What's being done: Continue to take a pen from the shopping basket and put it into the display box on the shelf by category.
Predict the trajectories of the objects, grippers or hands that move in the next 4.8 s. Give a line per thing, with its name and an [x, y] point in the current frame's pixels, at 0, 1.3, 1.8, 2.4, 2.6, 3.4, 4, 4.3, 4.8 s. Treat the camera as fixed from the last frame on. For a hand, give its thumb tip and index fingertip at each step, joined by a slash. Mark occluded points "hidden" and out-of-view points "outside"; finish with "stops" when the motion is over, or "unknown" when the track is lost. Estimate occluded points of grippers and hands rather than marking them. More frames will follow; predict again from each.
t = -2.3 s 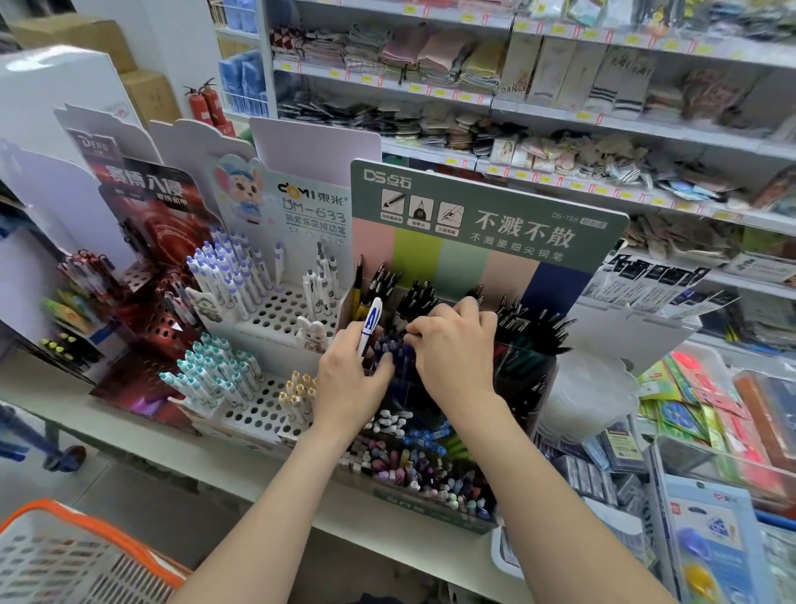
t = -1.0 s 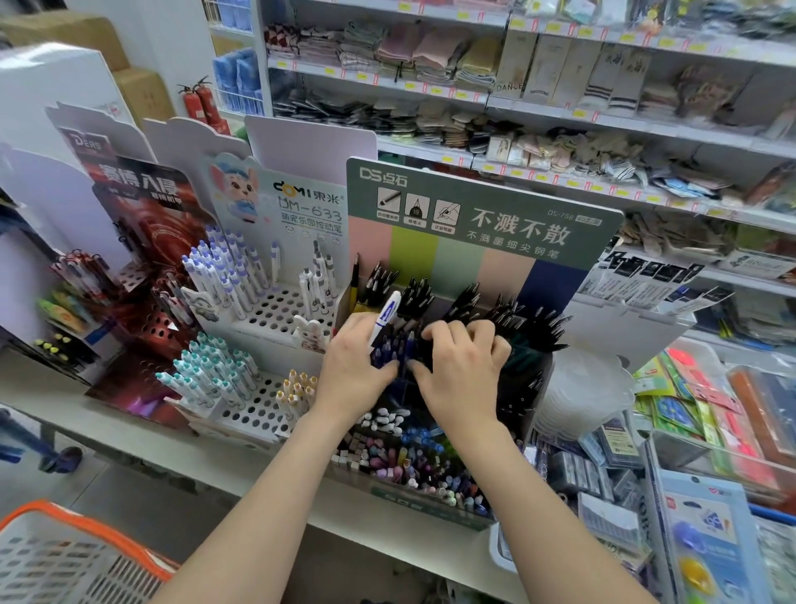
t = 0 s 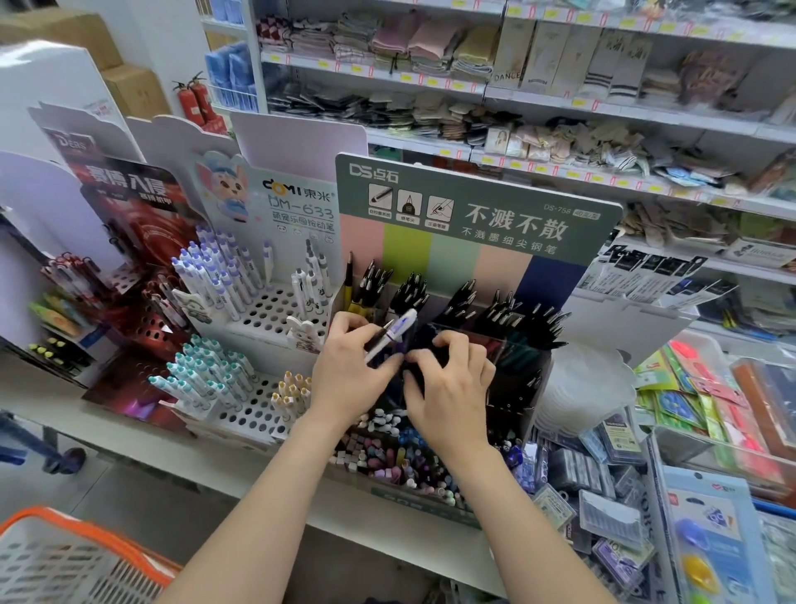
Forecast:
white pen with blue clip: [391, 336] [365, 335] [379, 349] [377, 337] [376, 334] [375, 330] [376, 340] [390, 338] [383, 399]
black pen with white grip: [377, 339] [352, 340] [366, 349] [363, 348] [362, 340] [361, 334] [363, 344] [377, 342] [354, 349]
translucent blue pen: hidden hidden hidden [399, 354] [411, 337] [398, 355] hidden hidden hidden
left hand: [396, 356]/[389, 343] [374, 344]/[368, 344] [366, 360]/[377, 337] [391, 356]/[383, 344] [387, 351]/[382, 344] [387, 353]/[383, 342] [388, 352]/[386, 344] [404, 345]/[398, 355] [342, 364]/[350, 363]
right hand: [415, 374]/[420, 360] [399, 349]/[405, 342] [414, 336]/[408, 325] [406, 335]/[399, 325] [430, 310]/[424, 291] [406, 339]/[400, 325] [413, 342]/[410, 330] [405, 324]/[399, 321] [386, 400]/[393, 392]

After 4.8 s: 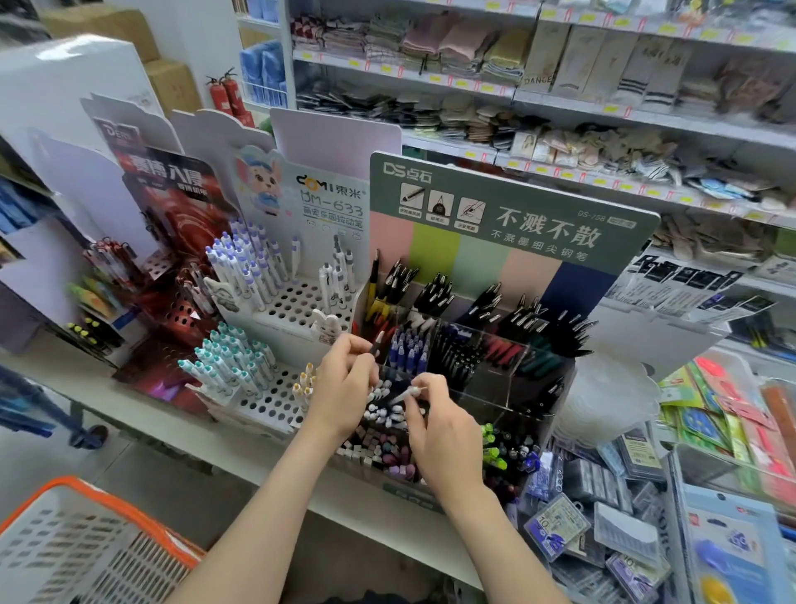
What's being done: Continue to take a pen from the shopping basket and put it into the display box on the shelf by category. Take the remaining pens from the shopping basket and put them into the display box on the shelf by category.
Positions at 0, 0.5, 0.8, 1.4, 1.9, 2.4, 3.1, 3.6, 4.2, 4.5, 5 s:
black pen with white grip: [377, 345] [407, 382] [478, 362] [462, 330] hidden hidden hidden hidden hidden hidden hidden
left hand: [365, 359]/[373, 359] [394, 390]/[412, 381] [394, 373]/[415, 363] [395, 359]/[401, 322] [387, 354]/[405, 344] [386, 347]/[394, 296] [228, 473]/[251, 470] outside outside outside outside
right hand: [406, 397]/[414, 390] [427, 376]/[417, 371] [514, 358]/[508, 349] [491, 325]/[489, 314] [441, 279]/[445, 271] [446, 299]/[442, 261] [285, 490]/[278, 487] outside outside outside outside

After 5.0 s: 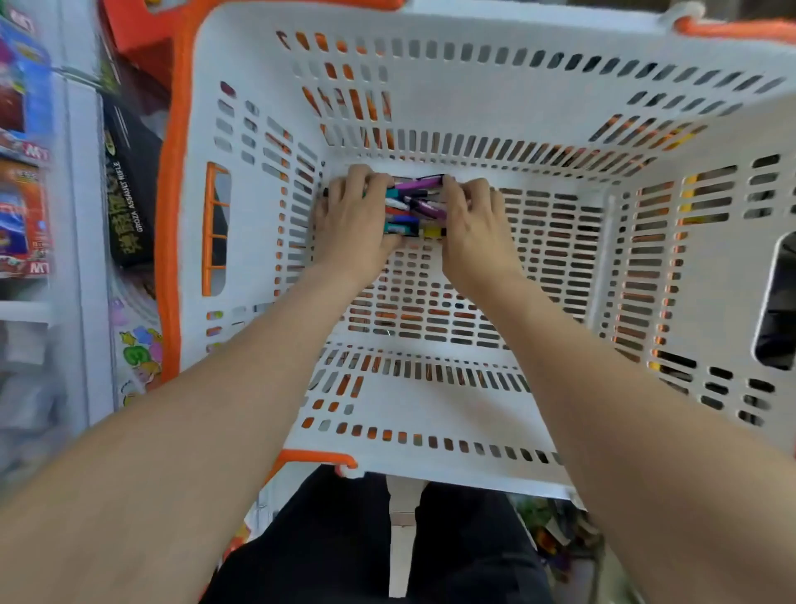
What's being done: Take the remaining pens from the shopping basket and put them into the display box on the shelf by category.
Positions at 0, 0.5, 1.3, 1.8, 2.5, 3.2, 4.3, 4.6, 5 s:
bunch of assorted pens: [413, 209] [417, 238] [443, 292] [560, 317] outside hidden hidden hidden hidden
left hand: [398, 239]/[384, 181] [394, 251]/[402, 217] [420, 304]/[416, 297] [714, 225]/[624, 283] outside unknown
right hand: [461, 241]/[457, 173] [458, 264]/[450, 221] [474, 315]/[480, 312] [555, 356]/[569, 348] unknown

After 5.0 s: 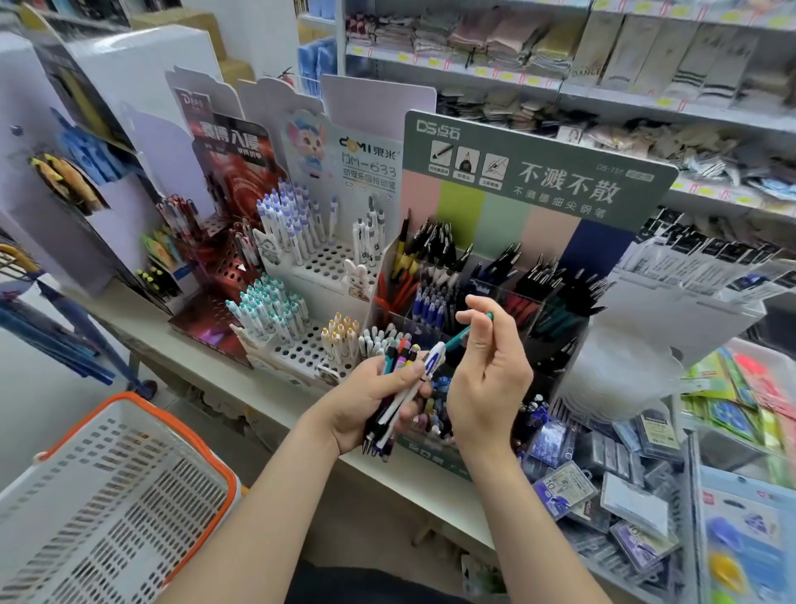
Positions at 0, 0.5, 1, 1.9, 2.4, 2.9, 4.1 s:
bunch of assorted pens: [396, 397] [384, 392] [383, 401] [395, 417] [383, 399] [387, 398] [375, 400]
teal and white pen: [460, 336] [395, 352] [402, 386] [403, 425] [398, 398] hidden hidden
yellow and black pen: hidden hidden hidden [440, 351] [404, 364] hidden [378, 404]
purple pen: hidden hidden hidden [413, 355] hidden hidden [434, 343]
left hand: [427, 365]/[433, 377] [393, 341]/[415, 343] [407, 365]/[424, 363] [430, 398]/[429, 406] [401, 363]/[416, 366] [401, 358]/[422, 367] [397, 369]/[402, 382]
right hand: [487, 318]/[474, 304] [403, 389]/[401, 365] [415, 386]/[414, 394] [475, 315]/[462, 320] [410, 393]/[391, 366] [408, 408]/[402, 397] [469, 293]/[457, 286]

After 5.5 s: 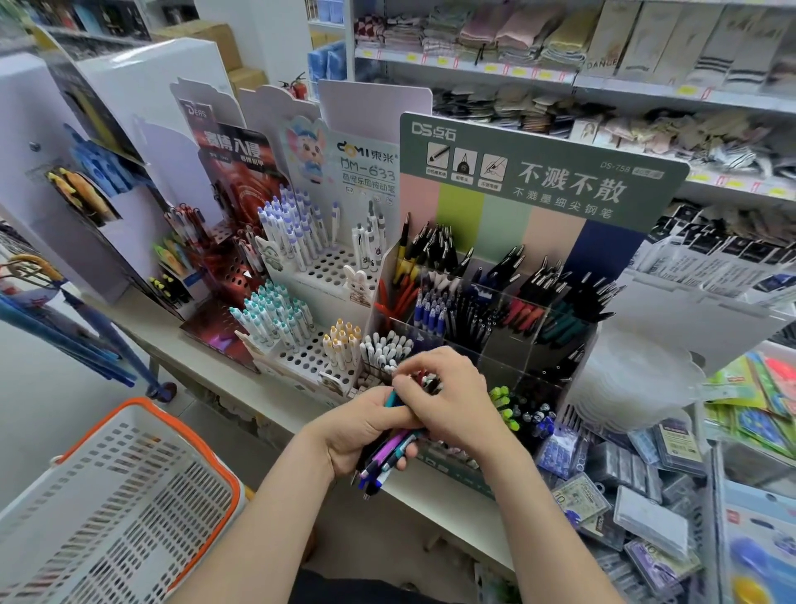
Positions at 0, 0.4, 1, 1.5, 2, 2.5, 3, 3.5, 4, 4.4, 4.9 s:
bunch of assorted pens: [388, 445] [389, 426] [437, 395] [481, 376] [491, 367] [491, 367] [476, 370] [464, 379] [461, 388] [450, 390] [369, 398]
dark teal pen: [400, 392] [456, 333] [444, 395] [587, 315] hidden hidden hidden hidden hidden hidden hidden
teal and white pen: hidden hidden hidden [491, 384] [504, 370] [537, 344] hidden hidden hidden hidden hidden
yellow and black pen: hidden hidden hidden hidden hidden hidden [479, 365] [468, 368] [466, 380] [426, 376] [381, 371]
purple pen: [387, 450] hidden hidden hidden hidden hidden [490, 367] [487, 385] hidden hidden hidden
white pen with blue clip: hidden hidden hidden hidden hidden hidden hidden [481, 358] [472, 384] [466, 385] hidden
blue pen: hidden hidden hidden hidden hidden hidden [464, 365] [451, 373] [450, 382] [443, 381] [363, 397]
left hand: [436, 418]/[436, 423] [427, 393]/[418, 403] [466, 354]/[471, 377] [521, 345]/[511, 363] [524, 319]/[516, 357] [529, 318]/[524, 352] [505, 322]/[514, 339] [486, 338]/[496, 362] [482, 349]/[494, 367] [478, 345]/[488, 373] [380, 368]/[386, 374]
right hand: [399, 376]/[392, 376] [485, 325]/[477, 316] [478, 348]/[474, 339] [638, 299]/[633, 289] [590, 304]/[597, 288] [566, 311]/[557, 314] [577, 288]/[590, 267] [523, 328]/[513, 332] [556, 360]/[561, 350] [492, 338]/[479, 353] [429, 353]/[430, 340]

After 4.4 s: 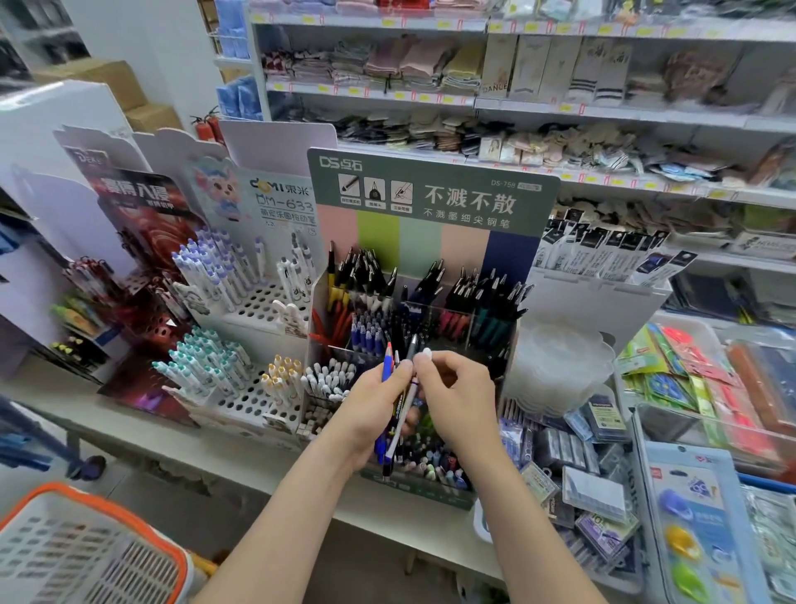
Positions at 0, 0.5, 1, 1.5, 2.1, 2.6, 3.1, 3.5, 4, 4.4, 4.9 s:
bunch of assorted pens: [393, 408] [315, 431] [331, 433] [317, 395] [317, 393] [347, 374] [333, 370] [356, 377] [387, 393] hidden hidden
yellow and black pen: [369, 399] [323, 402] [354, 404] [329, 252] hidden hidden hidden hidden hidden hidden hidden
black pen with white grip: hidden hidden hidden [324, 377] [335, 377] [401, 254] hidden hidden hidden hidden hidden
purple pen: hidden hidden hidden [324, 403] [317, 420] [362, 377] [405, 345] [442, 318] hidden hidden hidden
red pen: hidden hidden hidden hidden hidden [345, 370] [325, 351] [358, 370] [398, 377] [401, 371] hidden
blue pen: [384, 401] [308, 432] [328, 427] [304, 392] [309, 376] [336, 375] [330, 375] [353, 380] [377, 402] [370, 406] [305, 416]
left hand: [413, 360]/[426, 385] [323, 399]/[328, 404] [350, 394]/[366, 400] [309, 345]/[328, 348] [336, 331]/[347, 379] [344, 334]/[359, 337] [334, 332]/[354, 330] [362, 336]/[376, 341] [398, 362]/[415, 360] [397, 366]/[409, 384] [298, 379]/[307, 386]
right hand: [424, 351]/[414, 367] [369, 375]/[368, 362] [374, 363]/[364, 369] [350, 238]/[346, 227] [341, 329]/[329, 341] [426, 246]/[423, 238] [353, 323]/[357, 323] [439, 340]/[438, 327] [490, 367]/[483, 346] [411, 345]/[404, 346] [344, 313]/[350, 311]

